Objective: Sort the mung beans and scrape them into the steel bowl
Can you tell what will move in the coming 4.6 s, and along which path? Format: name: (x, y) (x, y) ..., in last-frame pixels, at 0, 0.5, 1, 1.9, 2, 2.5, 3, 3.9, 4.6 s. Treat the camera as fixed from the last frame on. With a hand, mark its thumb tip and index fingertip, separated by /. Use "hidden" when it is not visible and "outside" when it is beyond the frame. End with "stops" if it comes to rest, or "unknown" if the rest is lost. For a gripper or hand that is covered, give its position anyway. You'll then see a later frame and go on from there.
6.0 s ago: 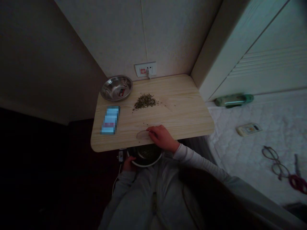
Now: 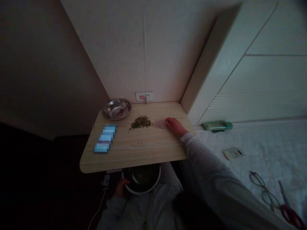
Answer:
clear plastic scraper: (160, 124) (159, 122) (145, 138) (142, 140) (142, 141) (146, 142) (148, 148) (145, 149) (144, 144)
right hand: (166, 123)/(165, 122) (165, 122)/(163, 122) (151, 138)/(150, 137) (148, 137)/(145, 135) (148, 137)/(145, 136) (153, 140)/(150, 139) (154, 146)/(152, 145) (151, 147)/(149, 146) (150, 142)/(148, 141)

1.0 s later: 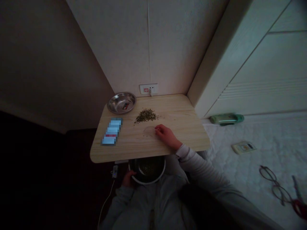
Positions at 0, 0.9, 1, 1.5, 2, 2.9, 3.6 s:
clear plastic scraper: (150, 131) (147, 133) (147, 134) (151, 135) (153, 141) (150, 141) (150, 137)
right hand: (156, 131)/(155, 130) (153, 129)/(150, 128) (153, 130)/(150, 129) (158, 133)/(155, 132) (159, 139)/(157, 138) (156, 140)/(154, 138) (155, 135)/(153, 133)

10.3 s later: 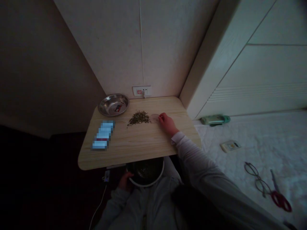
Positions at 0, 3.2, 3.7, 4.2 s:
clear plastic scraper: (154, 118) (137, 138) (132, 151) (130, 159)
white-rimmed steel bowl: (146, 171) (138, 171) stops
left hand: (135, 175)/(134, 172) (128, 174)/(127, 170) (126, 174)/(125, 170) (126, 174)/(126, 166)
right hand: (159, 117)/(159, 118) (143, 139)/(142, 138) (137, 150)/(137, 149) (137, 155)/(136, 154)

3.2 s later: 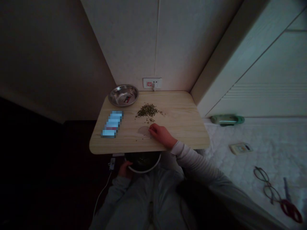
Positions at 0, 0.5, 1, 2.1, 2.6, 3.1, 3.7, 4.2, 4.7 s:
clear plastic scraper: (144, 130) (138, 142) (137, 148) (147, 123) (157, 122) (148, 129) (146, 132) (143, 138) (142, 144)
small batch of mung beans: (150, 120) (150, 120) (150, 120) (148, 128) (149, 129) (147, 131) (146, 134) (149, 130) (149, 129)
right hand: (150, 131)/(149, 130) (144, 141)/(144, 140) (143, 145)/(143, 145) (151, 121)/(150, 121) (163, 122)/(162, 122) (153, 130)/(152, 129) (152, 132)/(151, 131) (148, 138)/(147, 137) (148, 144)/(146, 143)

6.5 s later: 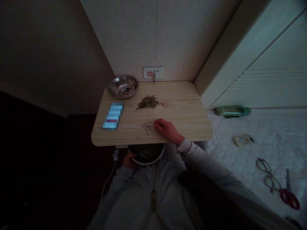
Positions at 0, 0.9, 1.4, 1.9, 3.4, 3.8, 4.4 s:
clear plastic scraper: (149, 126) (147, 122) (148, 125) (147, 131) (144, 138) (140, 137) (148, 127)
small batch of mung beans: (147, 129) (146, 130) (145, 133) (144, 136) hidden hidden hidden
right hand: (155, 126)/(154, 125) (152, 123)/(151, 122) (154, 126)/(153, 125) (153, 132)/(152, 131) (151, 138)/(149, 138) (147, 137)/(146, 135) (154, 127)/(153, 127)

